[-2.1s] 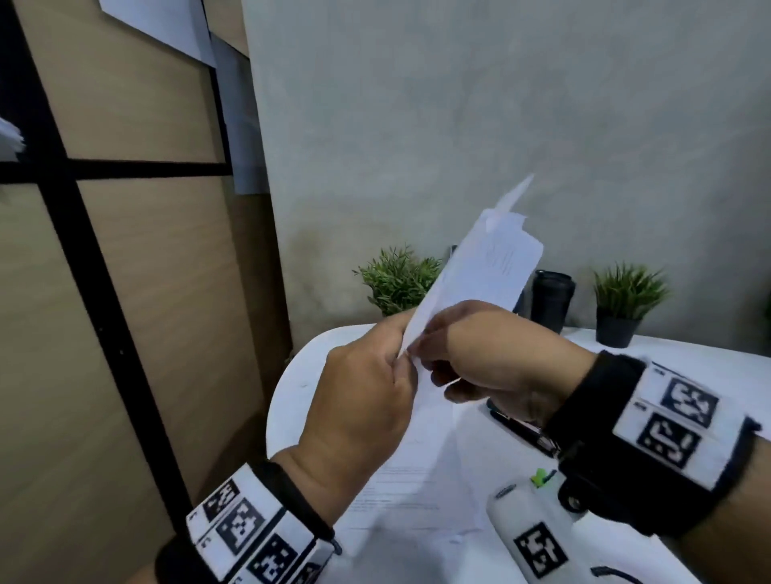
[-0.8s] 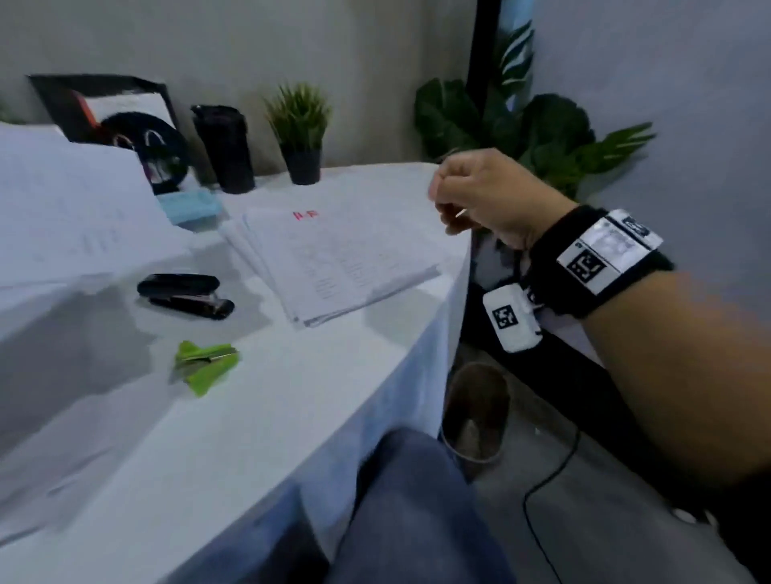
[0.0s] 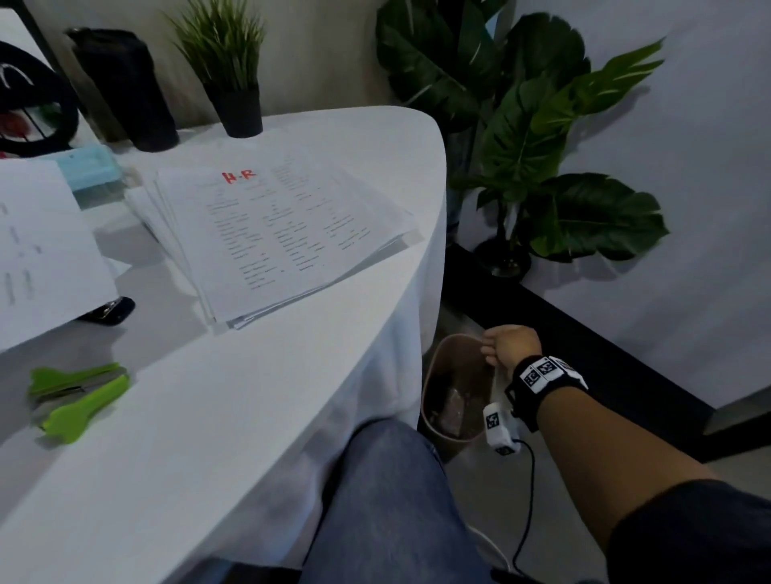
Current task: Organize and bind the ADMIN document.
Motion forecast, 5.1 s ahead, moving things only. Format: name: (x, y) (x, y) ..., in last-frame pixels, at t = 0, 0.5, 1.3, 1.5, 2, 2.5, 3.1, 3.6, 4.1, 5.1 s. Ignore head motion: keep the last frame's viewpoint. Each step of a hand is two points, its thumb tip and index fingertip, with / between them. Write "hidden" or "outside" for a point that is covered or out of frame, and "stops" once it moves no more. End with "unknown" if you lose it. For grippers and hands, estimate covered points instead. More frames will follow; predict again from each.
green staple remover: (78, 400) (78, 400) (78, 400) (78, 400) outside hidden hidden hidden outside hidden

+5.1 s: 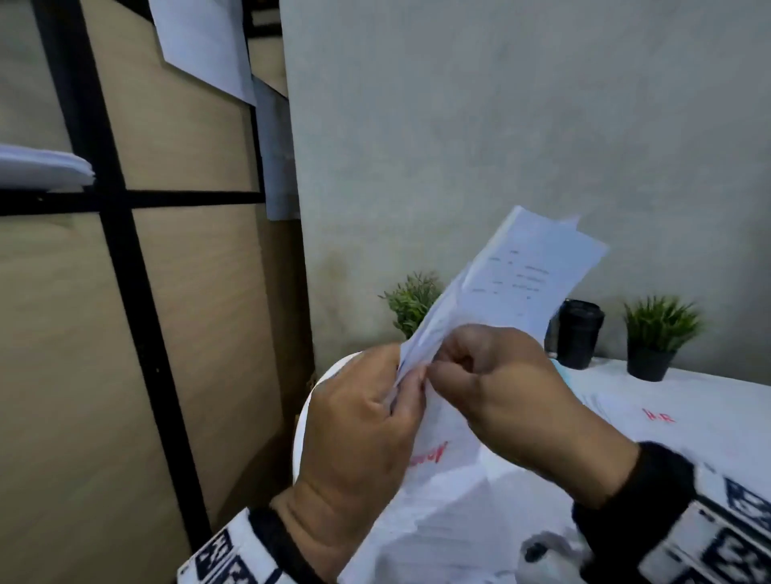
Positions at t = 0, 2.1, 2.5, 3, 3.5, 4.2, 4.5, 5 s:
ADMIN document sheets: (488, 301) (470, 449) (429, 435) (456, 410) (444, 383) (447, 387) (445, 385) (474, 388)
left hand: (426, 352)/(434, 358) (409, 423)/(425, 405) (319, 421)/(340, 423) (369, 398)/(386, 392) (365, 364)/(371, 359) (379, 380)/(390, 373) (373, 379)/(385, 375) (431, 361)/(434, 291)
right hand: (431, 367)/(447, 398) (756, 458)/(733, 435) (582, 417)/(560, 425) (548, 362)/(511, 373) (520, 372)/(519, 359) (498, 384)/(495, 368) (494, 393)/(497, 375) (516, 342)/(523, 352)

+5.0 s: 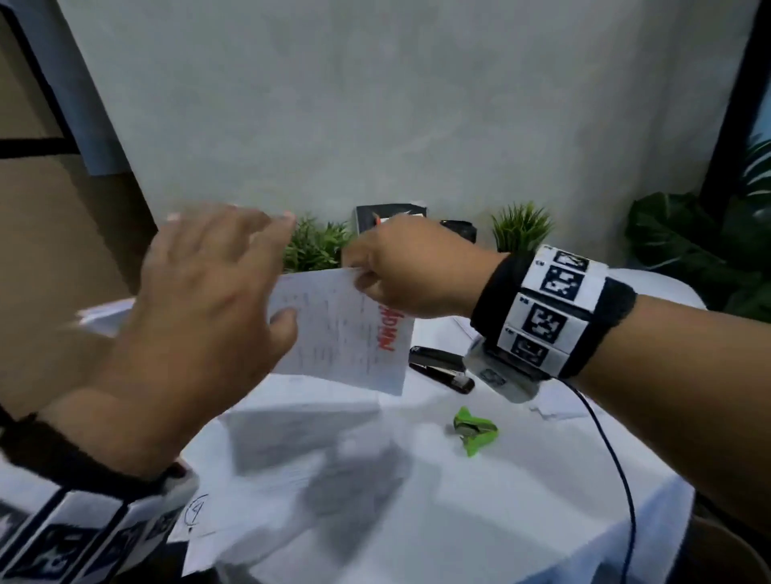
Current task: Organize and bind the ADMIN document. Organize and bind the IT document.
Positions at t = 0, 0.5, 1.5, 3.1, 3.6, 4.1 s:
ADMIN document sheets: (331, 328) (263, 344) (309, 357) (389, 340) (586, 331) (559, 302)
IT document sheets: (301, 470) (301, 470) (301, 470) (301, 470) (301, 470) (303, 437)
black stapler: (441, 368) (443, 369) (431, 145) hidden (445, 368) (445, 368)
left hand: (278, 310)/(268, 231) (216, 280)/(213, 291) (243, 306)/(253, 298) unknown
right hand: (367, 271)/(374, 280) (425, 349)/(448, 334) (453, 82)/(440, 133) (490, 333)/(481, 339) (647, 332)/(649, 325) (537, 463)/(501, 395)

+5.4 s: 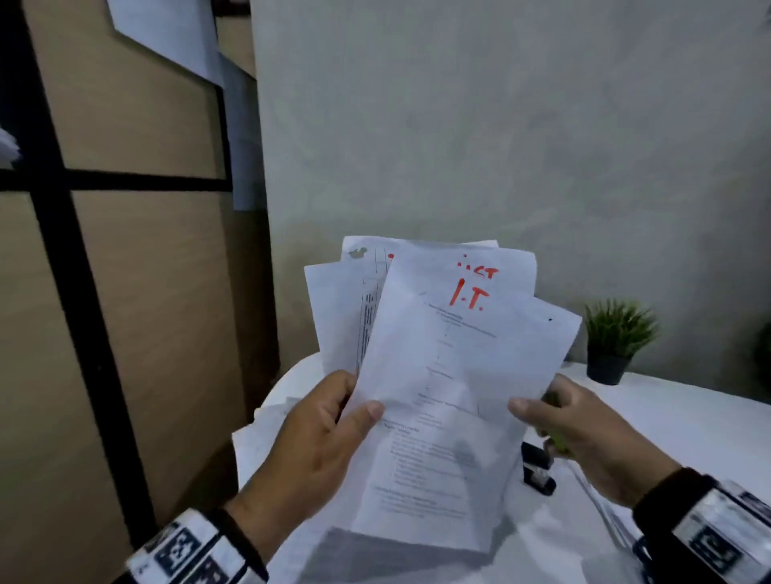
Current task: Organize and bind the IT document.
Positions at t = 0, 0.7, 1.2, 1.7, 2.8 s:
IT document sheets: (440, 391) (483, 394) (396, 370) (407, 311) (357, 355)
green staple remover: (559, 443) (522, 399) (494, 366) (407, 385) (512, 502)
left hand: (379, 396)/(379, 407) (376, 360)/(364, 304) (332, 358)/(345, 351) (347, 354)/(355, 344) (299, 368)/(315, 343)
right hand: (504, 399)/(504, 387) (541, 357)/(532, 353) (467, 408)/(476, 345) (382, 417)/(392, 393) (493, 528)/(507, 503)

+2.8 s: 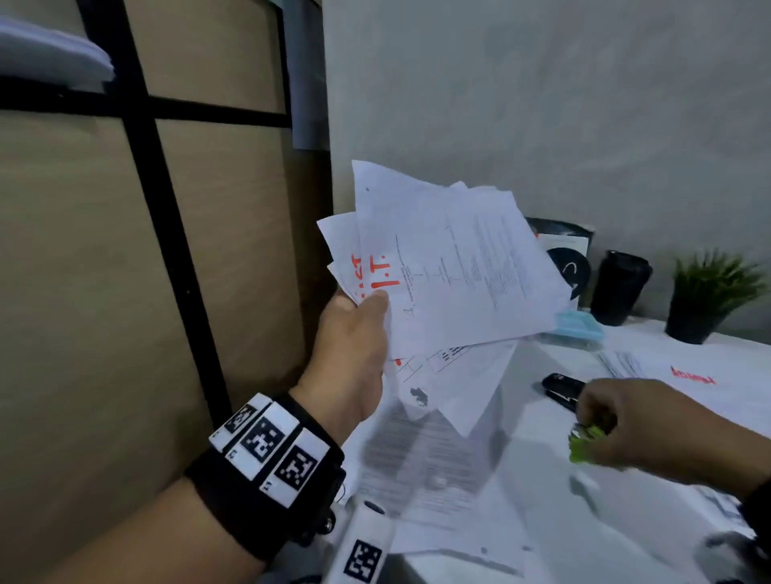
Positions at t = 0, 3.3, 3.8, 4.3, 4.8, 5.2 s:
IT document sheets: (446, 283) hidden (460, 334) (406, 328) (480, 255) (498, 235)
green staple remover: (584, 443) (601, 493) (598, 479) (595, 465) (506, 312) (496, 304)

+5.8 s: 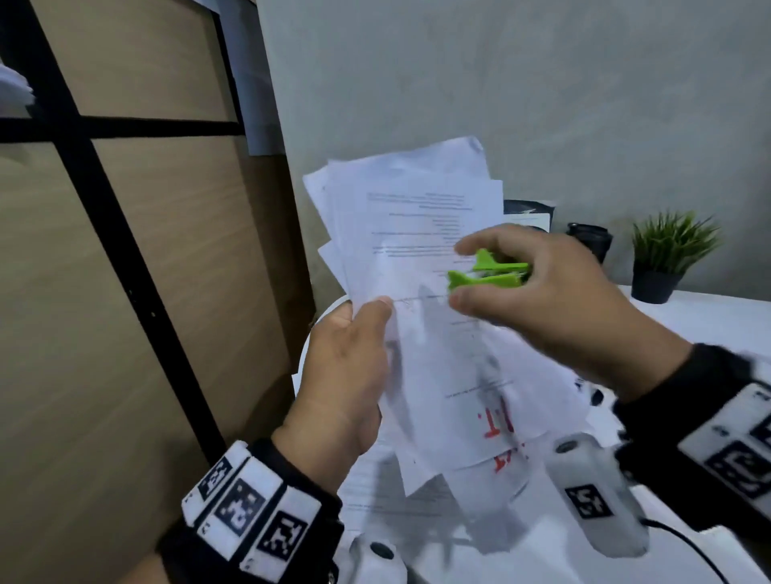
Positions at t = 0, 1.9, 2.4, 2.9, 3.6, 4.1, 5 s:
IT document sheets: (434, 319) hidden hidden hidden (428, 339) (432, 328) (438, 302)
green staple remover: (485, 272) (593, 458) stops

